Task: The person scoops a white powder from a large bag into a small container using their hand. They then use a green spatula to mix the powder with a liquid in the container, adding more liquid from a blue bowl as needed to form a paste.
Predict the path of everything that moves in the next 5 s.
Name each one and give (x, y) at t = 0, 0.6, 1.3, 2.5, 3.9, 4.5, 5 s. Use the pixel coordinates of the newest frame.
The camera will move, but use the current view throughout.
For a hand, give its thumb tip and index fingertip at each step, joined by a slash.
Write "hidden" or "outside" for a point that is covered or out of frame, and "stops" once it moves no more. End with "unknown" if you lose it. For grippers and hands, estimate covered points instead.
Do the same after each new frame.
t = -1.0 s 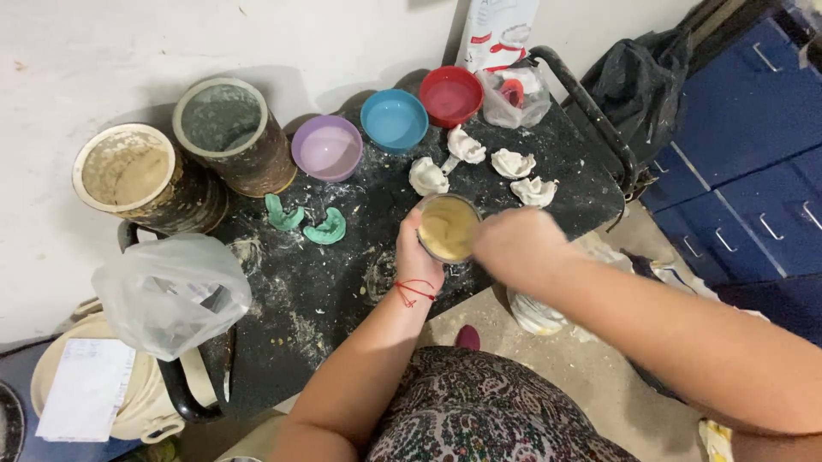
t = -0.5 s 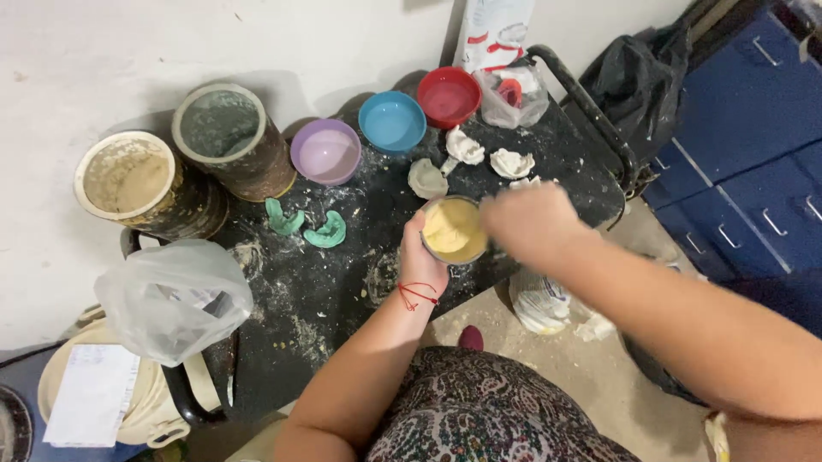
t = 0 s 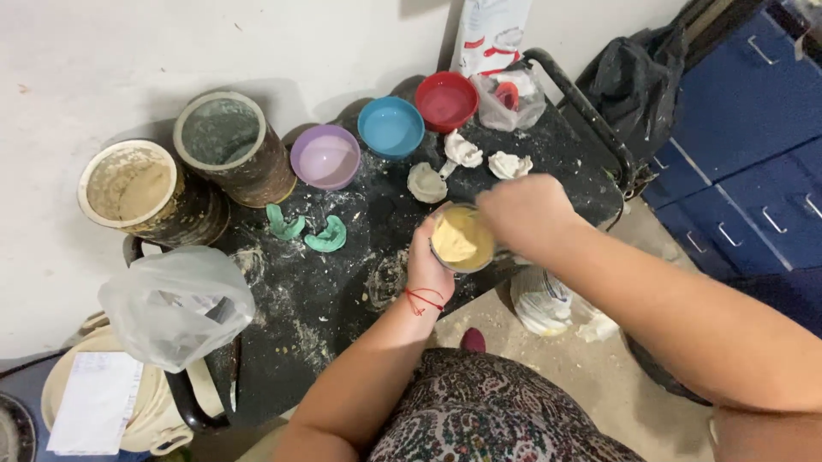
small metal cup of yellow paste: (461, 237) (456, 234) (461, 237) (471, 235) (469, 259) stops
green spatula: hidden hidden hidden (509, 230) (527, 251) (592, 247) (609, 185)
white dental impression tray: (509, 164) (509, 164) (509, 164) (509, 164) (509, 164) (512, 173) (579, 177)
left hand: (430, 215)/(444, 202) (428, 217)/(441, 203) (428, 217)/(444, 204) (432, 210)/(458, 198) (437, 265)/(432, 235) (497, 192)/(524, 144) (563, 186)/(609, 170)
right hand: (500, 222)/(506, 230) (500, 230)/(503, 244) (501, 221)/(509, 235) (520, 235)/(510, 233) (538, 250)/(517, 264) (599, 253)/(580, 263) (576, 213)/(583, 206)

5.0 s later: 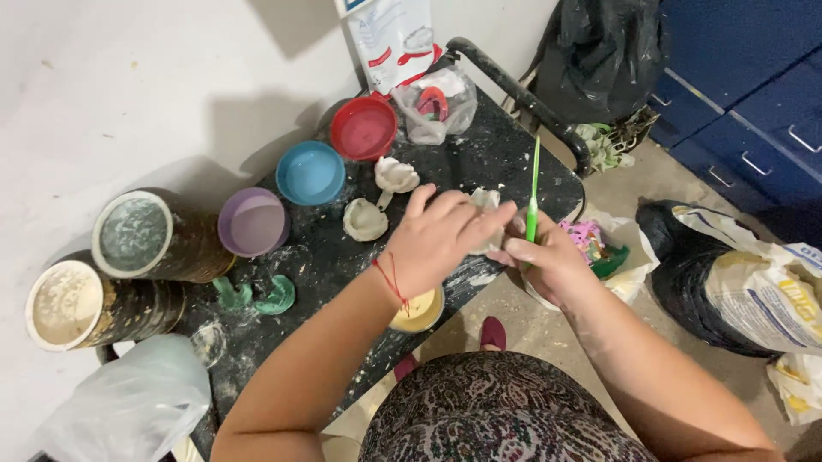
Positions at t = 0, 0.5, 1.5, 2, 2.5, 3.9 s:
green spatula: (533, 203) (493, 229) (460, 307) (448, 321) (472, 293) (474, 330)
white dental impression tray: (485, 212) (431, 259) (339, 330) (362, 321) (369, 319) (393, 323)
left hand: (475, 221)/(510, 203) (447, 293)/(397, 234) (362, 361)/(325, 305) (386, 340)/(366, 311) (391, 341)/(343, 295) (412, 353)/(372, 298)
right hand: (501, 243)/(513, 229) (460, 270)/(479, 260) (480, 302)/(483, 292) (462, 321)/(458, 310) (508, 286)/(494, 283) (482, 340)/(472, 325)

